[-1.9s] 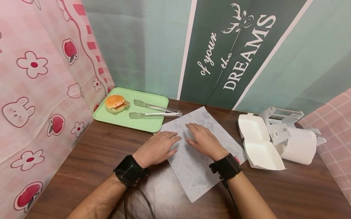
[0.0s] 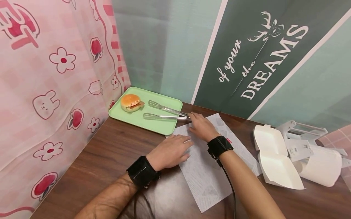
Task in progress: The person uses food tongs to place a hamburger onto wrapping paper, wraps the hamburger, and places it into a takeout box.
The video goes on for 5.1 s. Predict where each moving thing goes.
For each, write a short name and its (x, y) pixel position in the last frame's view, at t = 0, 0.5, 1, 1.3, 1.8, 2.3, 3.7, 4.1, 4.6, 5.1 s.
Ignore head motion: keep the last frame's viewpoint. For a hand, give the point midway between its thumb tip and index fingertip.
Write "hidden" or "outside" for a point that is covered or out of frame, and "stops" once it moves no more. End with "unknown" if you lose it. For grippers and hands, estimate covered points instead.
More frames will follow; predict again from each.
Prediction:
metal food tongs: (169, 114) (168, 114) (168, 114) (168, 113) (172, 112) (172, 110) (158, 112) (156, 112) stops
left hand: (195, 151) (195, 151) (194, 150) (194, 150) (193, 149) (185, 138) (171, 125) (171, 126) stops
right hand: (192, 121) (188, 119) (183, 117) (183, 118) (186, 119) (187, 116) (171, 117) (169, 116) stops

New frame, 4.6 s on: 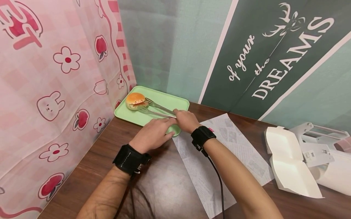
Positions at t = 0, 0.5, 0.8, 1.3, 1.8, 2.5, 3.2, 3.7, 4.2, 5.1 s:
metal food tongs: (162, 112) (160, 111) (160, 110) (164, 108) (167, 109) (178, 110) (197, 112) (215, 119) (243, 133) (262, 153)
hamburger: (136, 101) (135, 101) (135, 101) (137, 95) (137, 99) (149, 107) (168, 107) (184, 112) (206, 122) (223, 136)
left hand: (179, 129) (180, 129) (180, 130) (180, 131) (181, 131) (181, 132) (182, 134) (183, 135) (184, 136) (186, 137)
right hand: (176, 117) (174, 118) (175, 118) (180, 118) (184, 117) (198, 120) (217, 124) (238, 134) (269, 152) (294, 177)

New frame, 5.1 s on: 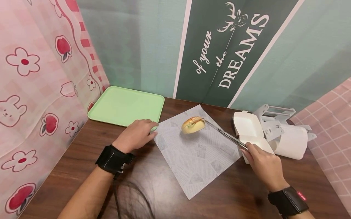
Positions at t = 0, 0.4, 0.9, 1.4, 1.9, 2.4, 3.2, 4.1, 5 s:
metal food tongs: (226, 135) (228, 142) (236, 150) (234, 151) (245, 151) (234, 142) (205, 133) (178, 117) (159, 113)
hamburger: (193, 125) (194, 131) (195, 139) stops
right hand: (251, 151) (253, 157) (258, 163) (260, 165) (270, 165) (254, 159) (223, 148) (195, 131) (174, 120)

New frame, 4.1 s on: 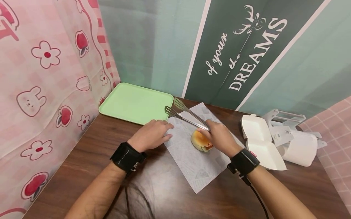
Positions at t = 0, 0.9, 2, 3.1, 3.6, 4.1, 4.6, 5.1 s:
metal food tongs: (189, 117) (169, 112) (159, 107) stops
hamburger: (201, 141) (201, 141) hidden (202, 139) (204, 139) (204, 139) (205, 145) (207, 150)
newsprint-patterned wrapping paper: (199, 148) (199, 148) (199, 148) (199, 148) (199, 148) (199, 148) (201, 152) (201, 157)
left hand: (175, 133) (175, 132) (175, 133) (177, 135) (177, 137) (178, 140) (180, 141) (190, 135)
right hand: (205, 131) (184, 120) (181, 112) (206, 127) (213, 140) (215, 148) (215, 155) (217, 157)

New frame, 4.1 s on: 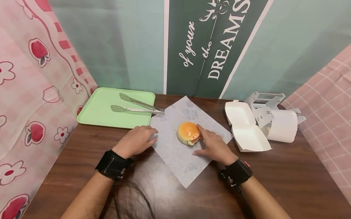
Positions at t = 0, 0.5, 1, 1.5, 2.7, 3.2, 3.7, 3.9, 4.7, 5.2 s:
hamburger: (188, 133) (191, 140) (196, 146) (203, 147) (215, 148) stops
newsprint-patterned wrapping paper: (186, 142) (187, 146) (187, 151) (186, 151) (189, 151) (189, 150) (192, 151) (193, 151) (196, 154) (197, 158)
left hand: (160, 137) (162, 138) (172, 131) (181, 115) (186, 109) (185, 108) (191, 108) (192, 111) (193, 120) (192, 132)
right hand: (199, 140) (198, 148) (200, 149) (200, 145) (207, 144) (207, 143) (207, 143) (208, 142) (212, 141) (212, 145)

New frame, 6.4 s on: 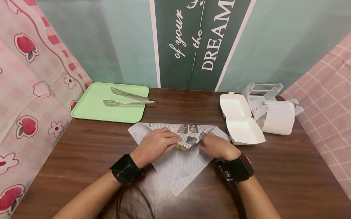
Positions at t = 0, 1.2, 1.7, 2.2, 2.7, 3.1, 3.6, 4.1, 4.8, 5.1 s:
newsprint-patterned wrapping paper: (179, 151) (177, 149) (177, 149) (177, 148) (177, 148) (177, 148) (176, 148) (177, 146) (178, 142) (180, 141)
left hand: (183, 143) (182, 148) (181, 150) (179, 165) (177, 178) (178, 178) (181, 182) (181, 170) (182, 159) (183, 150)
right hand: (207, 150) (213, 142) (187, 138) (186, 139) (186, 137) (187, 136) (186, 136) (186, 136) (188, 140) (188, 141)

